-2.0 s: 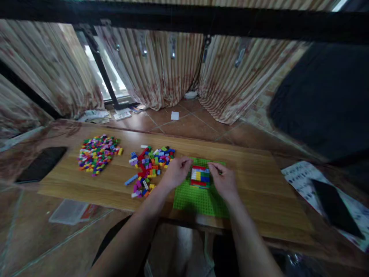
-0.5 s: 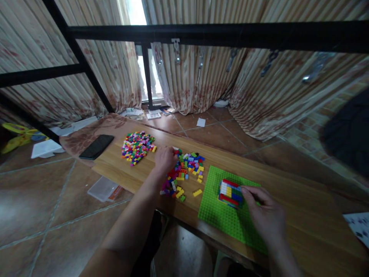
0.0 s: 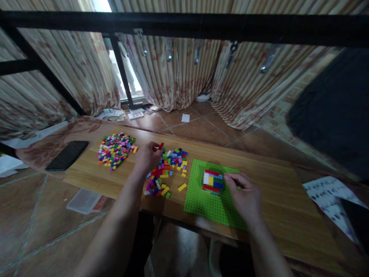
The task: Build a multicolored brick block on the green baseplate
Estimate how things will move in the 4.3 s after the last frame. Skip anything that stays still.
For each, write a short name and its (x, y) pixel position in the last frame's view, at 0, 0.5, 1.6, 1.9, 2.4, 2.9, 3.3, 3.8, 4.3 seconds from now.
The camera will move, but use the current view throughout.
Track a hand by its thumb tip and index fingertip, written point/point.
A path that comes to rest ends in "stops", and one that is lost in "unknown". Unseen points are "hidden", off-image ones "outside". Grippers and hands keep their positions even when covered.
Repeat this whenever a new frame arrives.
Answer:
long red brick: (160, 146) (205, 172) (207, 174) (204, 175) (198, 179) (200, 183) (198, 184) (200, 173) (207, 173)
left hand: (162, 151)/(161, 148) (207, 179)/(206, 178) (209, 181)/(207, 183) (207, 180)/(207, 184) (194, 179)/(200, 175) (193, 187)/(201, 180) (197, 191)/(199, 182) (201, 183)/(207, 168) (212, 184)/(211, 167)
right hand: (226, 177)/(223, 178) (223, 177)/(219, 174) (212, 179)/(208, 173) (212, 179)/(208, 175) (216, 177)/(213, 175) (233, 173)/(228, 172) (233, 173)/(228, 172) (227, 174)/(222, 174) (207, 184)/(210, 168)

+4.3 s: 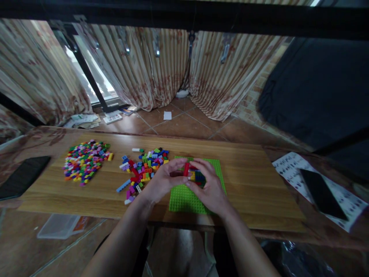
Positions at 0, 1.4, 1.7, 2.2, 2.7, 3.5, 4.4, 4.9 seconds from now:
long red brick: (186, 169) (189, 168) (188, 168) (190, 168) (189, 168) (189, 168) (197, 168) (208, 166)
left hand: (191, 180)/(190, 163) (190, 173)/(188, 168) (189, 172)/(189, 173) (188, 172)/(191, 174) (189, 171)/(189, 176) (188, 171)/(187, 178) (193, 171)/(194, 174) (185, 168)/(187, 162)
right hand: (188, 181)/(189, 164) (189, 182)/(187, 166) (188, 182)/(188, 166) (187, 182)/(189, 166) (194, 178)/(188, 168) (198, 175)/(189, 165) (199, 172)/(193, 166) (212, 169)/(212, 171)

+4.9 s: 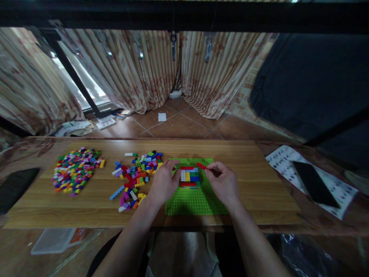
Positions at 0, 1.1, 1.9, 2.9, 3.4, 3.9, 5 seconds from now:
long red brick: (202, 166) (200, 164) (188, 169) stops
long red brick: (188, 184) (188, 184) (188, 184) (188, 184) (188, 184) (194, 173) (154, 188)
left hand: (179, 170)/(181, 164) (181, 171)/(185, 166) (181, 171)/(185, 167) (182, 169)/(185, 168) (185, 175)/(187, 171) (185, 175)/(187, 173) (115, 176)/(119, 177)
right hand: (206, 169)/(206, 171) (204, 169)/(201, 166) (193, 171)/(190, 167) (192, 167)/(192, 166) (184, 187)/(181, 187) (193, 176)/(193, 173) (153, 192)/(151, 185)

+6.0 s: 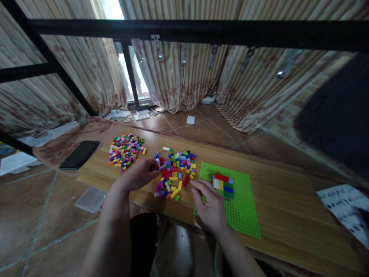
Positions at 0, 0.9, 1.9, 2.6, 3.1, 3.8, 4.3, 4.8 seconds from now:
long light blue brick: (163, 167) (226, 183) (223, 181) stops
left hand: (162, 173)/(159, 176) (218, 182)/(219, 184) (215, 177)/(216, 181) (215, 175)/(216, 181) (215, 175)/(215, 182) (218, 175)/(215, 180) (196, 162)/(196, 168) (172, 168)/(173, 170)
right hand: (196, 190)/(189, 183) (232, 186)/(226, 183) (231, 181)/(229, 178) (228, 179)/(227, 177) (228, 178)/(227, 177) (235, 177)/(231, 178) (237, 177)/(234, 177) (234, 178)/(232, 177)

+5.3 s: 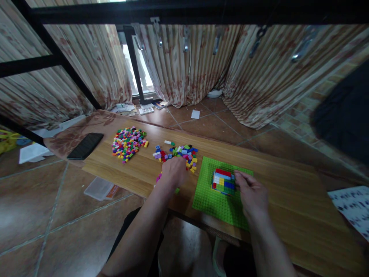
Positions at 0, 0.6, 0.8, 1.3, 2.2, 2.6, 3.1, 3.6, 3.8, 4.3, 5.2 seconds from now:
long red brick: (191, 171) (198, 167) (210, 169) (225, 176) (234, 181) (234, 181) stops
left hand: (185, 172)/(184, 171) (202, 172)/(200, 177) (212, 173)/(210, 181) (217, 175)/(217, 180) (218, 175)/(220, 167) stops
right hand: (237, 173)/(234, 172) (239, 173)/(237, 169) (227, 179)/(222, 172) (234, 178)/(230, 174) (232, 183)/(232, 179) (242, 180)/(235, 178) (236, 176)/(231, 172) (236, 175)/(231, 173) (237, 175)/(231, 173) (235, 175)/(230, 172) (233, 175)/(228, 172)

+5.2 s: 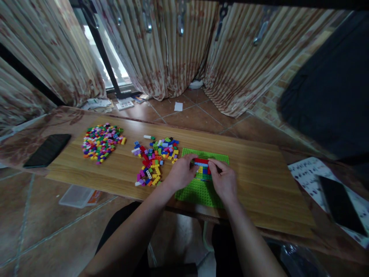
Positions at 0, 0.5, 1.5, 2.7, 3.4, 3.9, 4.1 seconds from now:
long red brick: hidden hidden (144, 156) (142, 148) (196, 166) (199, 166) (201, 166)
left hand: (196, 166)/(199, 158) (195, 164)/(197, 158) (140, 154)/(141, 157) (144, 152)/(142, 152) (194, 167)/(199, 166) (193, 159)/(195, 160) (193, 162)/(194, 161)
right hand: (211, 162)/(207, 161) (221, 161)/(213, 156) (208, 168)/(208, 162) (228, 159)/(220, 159) (208, 170)/(205, 163) (204, 169)/(200, 166) (204, 168)/(201, 164)

